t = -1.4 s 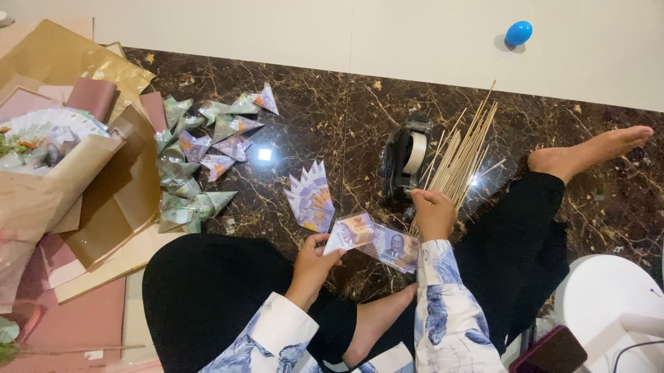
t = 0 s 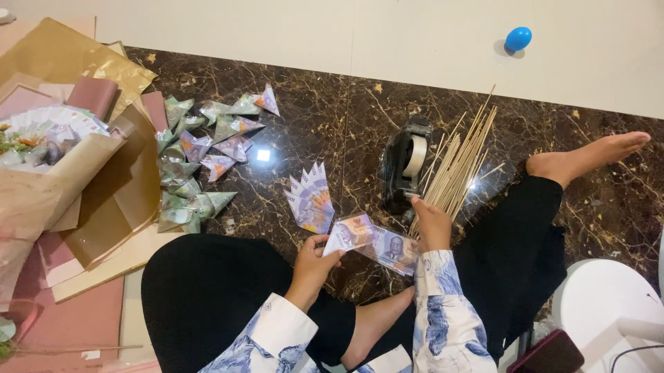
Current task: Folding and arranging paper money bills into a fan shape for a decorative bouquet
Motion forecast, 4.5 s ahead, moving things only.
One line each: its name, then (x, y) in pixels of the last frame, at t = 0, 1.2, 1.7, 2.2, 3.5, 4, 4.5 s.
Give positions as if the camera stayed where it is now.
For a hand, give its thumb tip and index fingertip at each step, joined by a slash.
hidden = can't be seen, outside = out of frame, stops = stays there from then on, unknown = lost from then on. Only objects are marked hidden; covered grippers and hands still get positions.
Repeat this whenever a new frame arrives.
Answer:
purple banknote folded to a point: (350, 233) (344, 225) (335, 214) (326, 210) (316, 205) (317, 205) (327, 209)
left hand: (342, 250)/(330, 238) (338, 245)/(326, 235) (332, 241)/(326, 233) (325, 235)/(319, 227) (317, 228)/(313, 223) (320, 228)/(314, 223) (329, 234)/(322, 226)
right hand: (413, 196)/(418, 200) (412, 205)/(416, 205) (402, 212)/(408, 210) (351, 240)/(343, 240) (347, 244)/(346, 231) (334, 245)/(339, 233) (342, 237)/(340, 234)

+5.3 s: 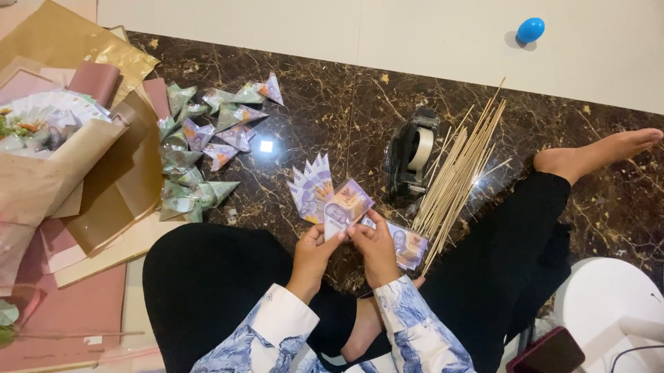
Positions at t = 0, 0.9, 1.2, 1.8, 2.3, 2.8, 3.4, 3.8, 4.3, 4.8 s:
purple banknote folded to a point: (345, 208) (350, 213) (350, 212) (346, 212) (335, 209) (336, 210) (331, 210) (326, 209) (322, 210) (335, 209)
right hand: (349, 229)/(367, 209) (351, 231)/(366, 212) (352, 232)/(365, 212) (350, 235)/(363, 213) (367, 223)/(366, 219) (347, 229)/(344, 227) (346, 231)/(342, 227) (344, 233)/(338, 224) (344, 234)/(334, 221) (337, 233)/(340, 221)

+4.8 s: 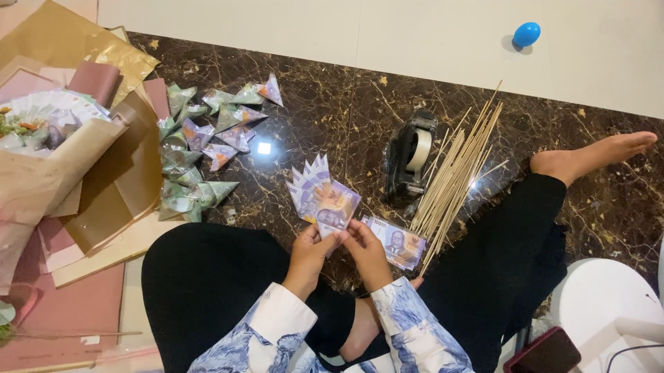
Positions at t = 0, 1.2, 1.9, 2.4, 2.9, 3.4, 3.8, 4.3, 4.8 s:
purple banknote folded to a point: (335, 209) (342, 216) (354, 226) (333, 228) (317, 216) (311, 217) (321, 218) stops
left hand: (340, 234)/(336, 227) (341, 241)/(340, 235) (343, 247)/(333, 229) (298, 231)/(289, 211) (310, 237)/(297, 219) (320, 253)/(321, 222) (322, 234)/(311, 202) (314, 215)/(320, 205) (314, 216)/(321, 201)
right hand: (338, 234)/(340, 221) (349, 228)/(344, 234) (356, 235)/(365, 227) (353, 232)/(360, 224) (332, 230)/(346, 223) (329, 232)/(341, 223) (329, 234)/(343, 224) (330, 237)/(340, 223) (327, 235)/(334, 219)

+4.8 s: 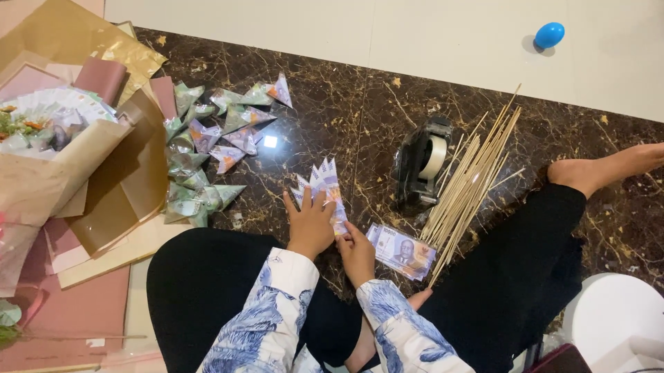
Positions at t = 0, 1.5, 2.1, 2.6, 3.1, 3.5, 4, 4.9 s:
purple banknote folded to a point: (335, 222) hidden (321, 218) stops
left hand: (325, 222)/(332, 206) (334, 218)/(332, 207) (334, 242)/(331, 223) (331, 246)/(329, 226) (332, 240)/(332, 223) (331, 241)/(330, 224) (333, 239)/(335, 220) (313, 224)/(302, 213)
right hand: (337, 240)/(344, 224) (342, 245)/(338, 217) (342, 244)/(338, 217) (337, 237)/(336, 219) (337, 239)/(334, 219) (353, 240)/(342, 218) (349, 243)/(338, 219) (341, 241)/(336, 220)

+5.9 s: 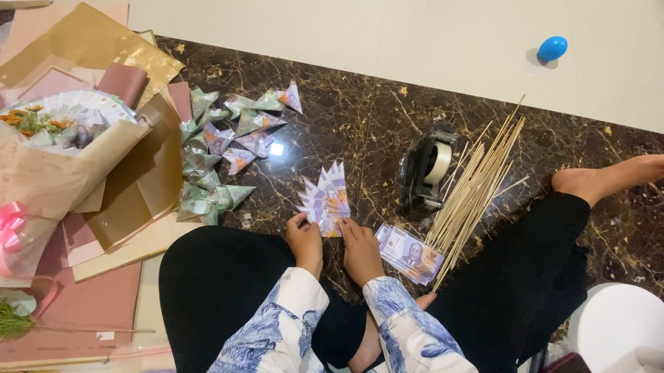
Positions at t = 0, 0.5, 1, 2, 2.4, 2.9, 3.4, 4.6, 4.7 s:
purple banknote: (411, 254) (411, 254) (394, 244) (392, 240) (370, 232) (380, 225) (364, 233) (363, 236) (356, 240)
left hand: (315, 224)/(305, 214) (312, 225)/(299, 217) (363, 279)/(363, 265) (364, 245)/(358, 235) (362, 251)/(359, 240) (368, 253)/(373, 240) (361, 246)/(348, 220) (353, 251)/(357, 254) (354, 255)/(357, 258)
right hand: (349, 243)/(340, 222) (352, 241)/(345, 222) (406, 254)/(416, 225) (404, 236)/(410, 223) (398, 231)/(407, 222) (392, 233)/(386, 232) (365, 257)/(365, 245) (384, 242)/(387, 228) (380, 245)/(382, 234)

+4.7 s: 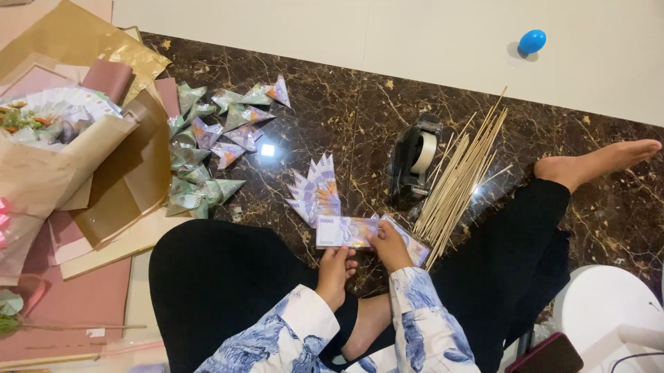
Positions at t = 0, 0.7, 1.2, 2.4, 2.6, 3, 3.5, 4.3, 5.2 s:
purple banknote: (347, 232) (329, 233) (339, 225) (349, 246) (354, 246) (363, 249) (368, 255) (365, 245) (370, 249)
left hand: (344, 247)/(348, 249) (324, 248)/(317, 251) (327, 219)/(318, 208) (342, 225)/(345, 210) (346, 232)/(347, 210) (361, 246)/(363, 220) (367, 249)/(371, 243) (360, 243)/(366, 236) (356, 235)/(353, 228)
right hand: (370, 237)/(373, 227) (351, 237)/(350, 227) (368, 240)/(358, 234) (356, 233)/(345, 228) (370, 233)/(354, 225) (361, 232)/(361, 221) (372, 223)/(370, 220) (366, 228)/(368, 215) (370, 238)/(374, 222)

